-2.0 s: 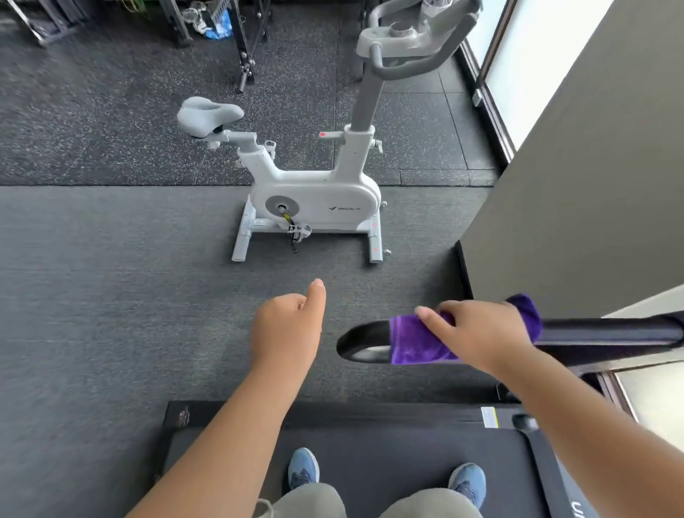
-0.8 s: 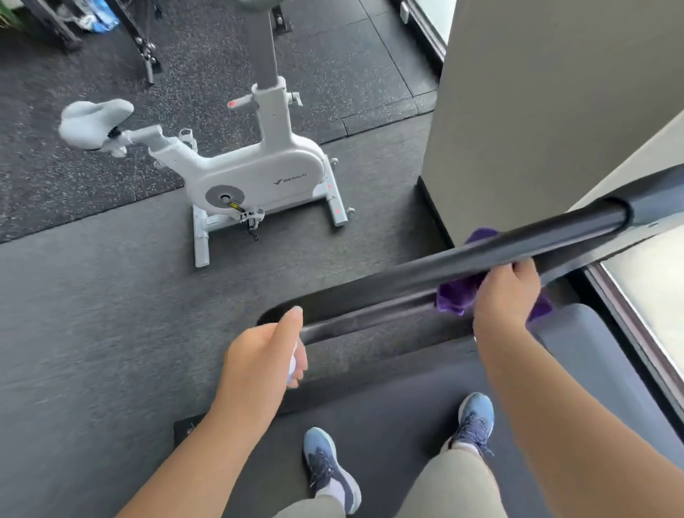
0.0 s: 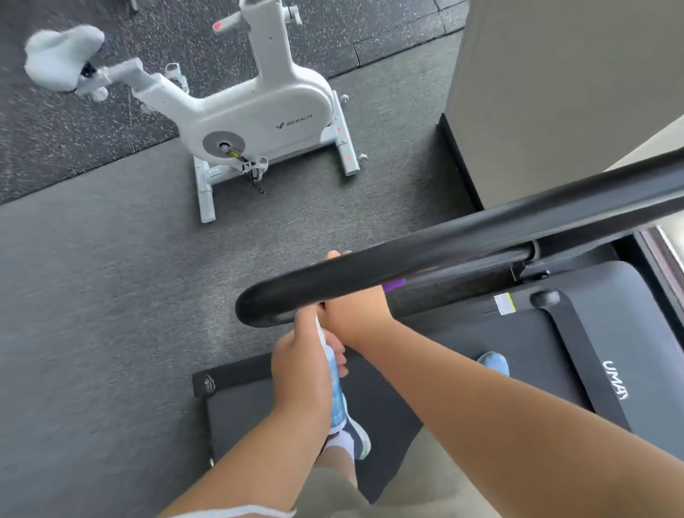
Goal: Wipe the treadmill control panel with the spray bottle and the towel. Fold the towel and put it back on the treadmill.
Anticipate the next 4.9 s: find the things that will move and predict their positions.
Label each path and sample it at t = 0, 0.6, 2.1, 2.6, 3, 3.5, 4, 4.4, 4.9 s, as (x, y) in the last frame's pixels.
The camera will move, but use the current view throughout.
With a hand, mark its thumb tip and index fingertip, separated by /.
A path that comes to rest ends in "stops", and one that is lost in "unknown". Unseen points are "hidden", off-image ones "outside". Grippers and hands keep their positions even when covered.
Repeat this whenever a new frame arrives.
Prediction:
purple towel: (393, 284) (378, 290) (276, 281) (428, 367) outside outside hidden hidden hidden
white and blue spray bottle: (333, 382) (324, 384) (237, 447) (272, 415) outside outside outside outside outside
left hand: (313, 307)/(340, 347) (287, 313)/(318, 348) (207, 364)/(234, 416) (264, 323)/(283, 399) outside unknown
right hand: (316, 285)/(327, 293) (309, 286)/(312, 287) (301, 268)/(282, 269) (494, 380)/(435, 312) outside unknown

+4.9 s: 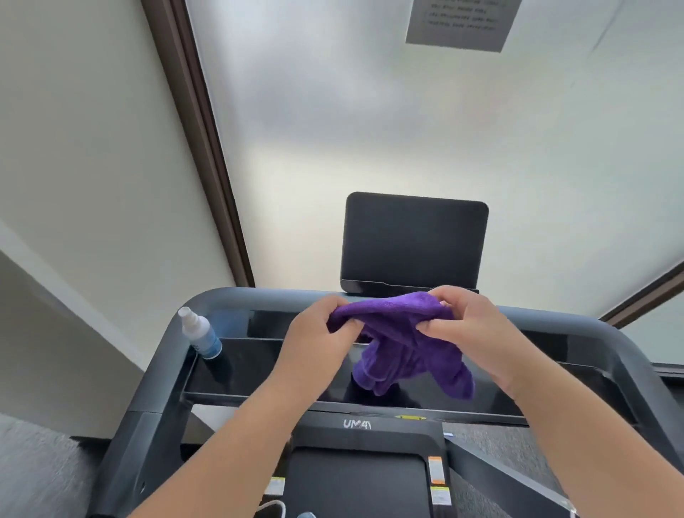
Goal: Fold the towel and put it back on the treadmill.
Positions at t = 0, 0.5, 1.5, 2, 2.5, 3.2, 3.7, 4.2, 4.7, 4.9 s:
purple towel: (404, 342) (456, 322) (489, 308) (447, 339) (435, 352) (437, 348) (437, 368) (446, 361) (452, 359) (452, 361)
left hand: (357, 318)/(361, 320) (486, 248)/(481, 245) (406, 304)/(396, 306) (379, 266)/(389, 259) (378, 381)/(358, 359) (356, 405)/(362, 386) (383, 397)/(378, 410) (385, 403)/(385, 407) (399, 427)/(402, 429) (406, 446)/(410, 455)
right hand: (421, 328)/(414, 314) (453, 283)/(462, 247) (594, 232)/(575, 234) (529, 267)/(517, 268) (418, 386)/(424, 392) (361, 348)/(376, 357) (384, 303)/(368, 291) (391, 291)/(386, 291) (405, 287)/(402, 294) (412, 291)/(412, 295)

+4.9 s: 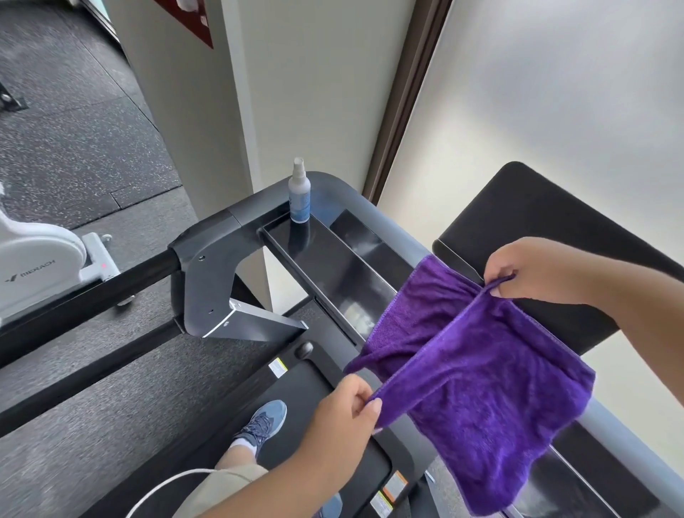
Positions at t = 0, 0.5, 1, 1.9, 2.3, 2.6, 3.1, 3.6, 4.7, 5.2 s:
purple towel: (481, 379) (454, 364) (460, 366) (561, 147) (519, 201) (437, 322) (428, 332) (423, 334) (411, 339) (408, 341)
left hand: (375, 401)/(372, 409) (343, 372)/(345, 374) (356, 363)/(352, 376) outside/(436, 22) outside/(459, 10) (431, 178)/(425, 192) (326, 295)/(319, 307) (338, 327)/(336, 336) (352, 266)/(351, 274) (367, 280)/(376, 265)
right hand: (496, 292)/(493, 293) (439, 253)/(435, 258) (433, 264)/(433, 260) outside outside (631, 318)/(613, 318) (491, 444)/(461, 474) (438, 432)/(423, 441) (506, 406)/(495, 410) (483, 379)/(493, 378)

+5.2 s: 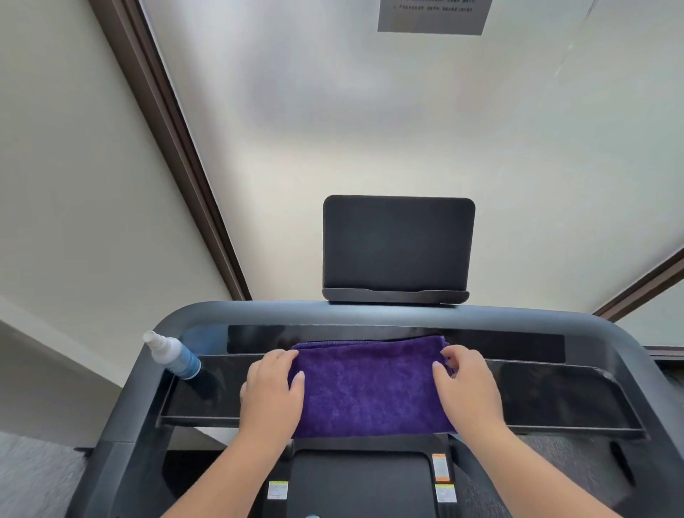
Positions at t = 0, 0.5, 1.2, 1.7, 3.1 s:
purple towel: (370, 387) (374, 383) (372, 389) (355, 387) (241, 380)
left hand: (299, 371)/(295, 350) (381, 404)/(376, 369) (276, 395)/(261, 419) (300, 410)/(311, 420) (205, 419)/(203, 401)
right hand: (435, 362)/(439, 354) (434, 350)/(439, 365) (445, 373)/(449, 394) (404, 332)/(420, 350) (287, 378)/(273, 374)

